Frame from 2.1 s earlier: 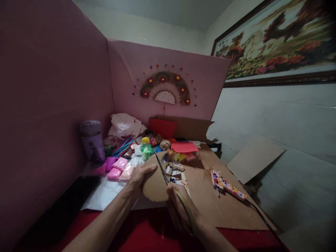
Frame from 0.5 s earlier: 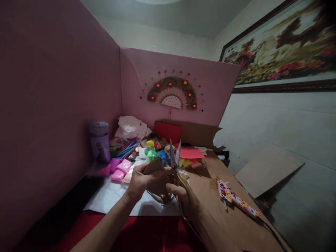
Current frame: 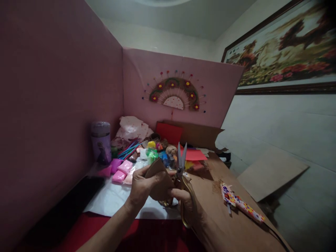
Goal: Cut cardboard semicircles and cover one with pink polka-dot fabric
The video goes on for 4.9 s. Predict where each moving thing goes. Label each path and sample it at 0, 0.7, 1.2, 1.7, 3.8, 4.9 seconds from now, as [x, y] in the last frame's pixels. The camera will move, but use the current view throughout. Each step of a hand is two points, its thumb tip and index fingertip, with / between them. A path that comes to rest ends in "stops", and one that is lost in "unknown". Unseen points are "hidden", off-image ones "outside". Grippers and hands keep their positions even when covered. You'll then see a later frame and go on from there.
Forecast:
gold-handled scissors: [181, 173] [193, 174] [196, 174] [196, 174] [189, 173] hidden
stacked brown cardboard semicircles: [160, 179] [161, 178] [165, 177] [167, 175] [164, 174] [178, 180]
left hand: [165, 173]/[164, 170] [156, 166]/[159, 166] [158, 168]/[159, 166] [159, 166]/[161, 163] [166, 172]/[165, 165] [178, 184]/[181, 172]
right hand: [172, 190]/[169, 174] [177, 185]/[181, 169] [179, 180]/[186, 165] [182, 179]/[188, 167] [178, 179]/[178, 170] unknown

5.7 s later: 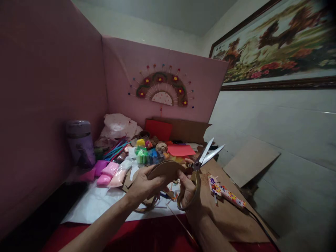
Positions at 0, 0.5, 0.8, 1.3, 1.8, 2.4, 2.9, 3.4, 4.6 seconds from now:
gold-handled scissors: [196, 166] [192, 169] [189, 169] [183, 164] [184, 159] [192, 169] [185, 176] [190, 171] hidden
stacked brown cardboard semicircles: [166, 172] [161, 173] [158, 176] [149, 164] [152, 169] [153, 171] [159, 177] [163, 171] [161, 175]
left hand: [167, 177]/[168, 170] [162, 173]/[160, 166] [156, 172]/[159, 173] [147, 165]/[148, 164] [149, 169]/[154, 166] [149, 174]/[155, 170] [162, 188]/[168, 176] [156, 174]/[159, 167] [156, 177]/[158, 181]
right hand: [180, 169]/[187, 159] [177, 172]/[184, 163] [174, 175]/[181, 163] [172, 170]/[174, 163] [167, 166]/[175, 156] [170, 171]/[179, 161] [174, 183]/[175, 167] [177, 173]/[179, 165] unknown

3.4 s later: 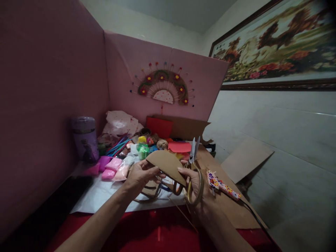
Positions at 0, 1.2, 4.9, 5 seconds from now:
gold-handled scissors: [191, 165] hidden hidden [167, 181]
stacked brown cardboard semicircles: [166, 165] [164, 169] [151, 176] [149, 175]
left hand: [160, 168]/[162, 161] [160, 171]/[162, 175] [150, 162]/[155, 164] [149, 161]/[153, 163]

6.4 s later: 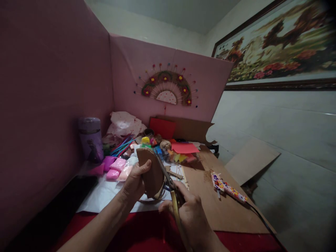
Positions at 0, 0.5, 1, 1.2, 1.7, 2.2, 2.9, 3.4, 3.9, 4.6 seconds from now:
gold-handled scissors: [172, 187] [175, 185] [175, 185] [174, 185] [173, 187] [177, 184] [180, 182] [185, 174] [187, 175] [191, 181]
stacked brown cardboard semicircles: [152, 172] [152, 173] [153, 173] [153, 173] [153, 174] [154, 175] [157, 178] [168, 179] [171, 182] [161, 172]
left hand: [153, 162]/[154, 160] [153, 163]/[155, 162] [155, 164]/[156, 161] [154, 164]/[156, 161] [154, 165]/[156, 161] [156, 166]/[158, 163] [160, 171]/[162, 167] unknown
right hand: [167, 204]/[166, 193] [173, 199]/[169, 181] [170, 202]/[170, 183] [168, 200]/[171, 179] [165, 201]/[169, 193] [172, 201]/[171, 184] [172, 193]/[175, 191] [174, 184]/[174, 166] [178, 181]/[179, 166] [177, 182]/[182, 173]

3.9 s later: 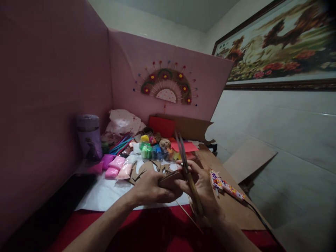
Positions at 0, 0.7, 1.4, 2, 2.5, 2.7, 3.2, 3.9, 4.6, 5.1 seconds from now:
gold-handled scissors: [187, 173] [191, 179] [182, 183] [181, 189] [180, 189] [180, 190] [178, 190] stops
stacked brown cardboard semicircles: [171, 180] [160, 170] [148, 160] [145, 157] stops
left hand: [173, 195]/[174, 192] [155, 162]/[156, 156] [151, 161]/[150, 155] [149, 160]/[147, 151] [148, 160]/[147, 152] [147, 161]/[146, 152] [147, 160]/[145, 151] stops
right hand: [178, 179]/[178, 165] [176, 180]/[182, 172] [171, 192]/[175, 179] [172, 212]/[178, 188] [173, 210]/[179, 194] [171, 210]/[178, 196] [170, 204]/[177, 202] [172, 207]/[176, 191] [167, 211]/[177, 198] [169, 202]/[177, 197]

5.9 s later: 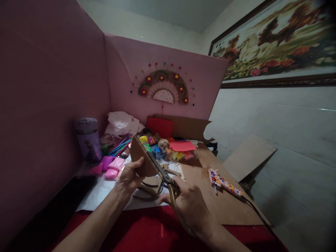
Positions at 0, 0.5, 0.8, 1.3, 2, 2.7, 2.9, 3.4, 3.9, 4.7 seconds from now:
stacked brown cardboard semicircles: [142, 158] [141, 158] [143, 158] [144, 160] [147, 163] [148, 164] [149, 166] stops
left hand: [144, 159]/[143, 152] [144, 159]/[143, 152] [145, 160]/[143, 155] [146, 162]/[144, 157] [149, 165]/[148, 159] [149, 166]/[149, 160] [150, 167]/[151, 160] stops
right hand: [161, 193]/[168, 190] [164, 194]/[169, 186] [164, 194]/[170, 191] [163, 193]/[168, 187] [160, 191]/[165, 186] [159, 191]/[165, 186] [158, 191]/[167, 180] [158, 189]/[166, 183] [157, 191]/[166, 183] [156, 191]/[164, 186]

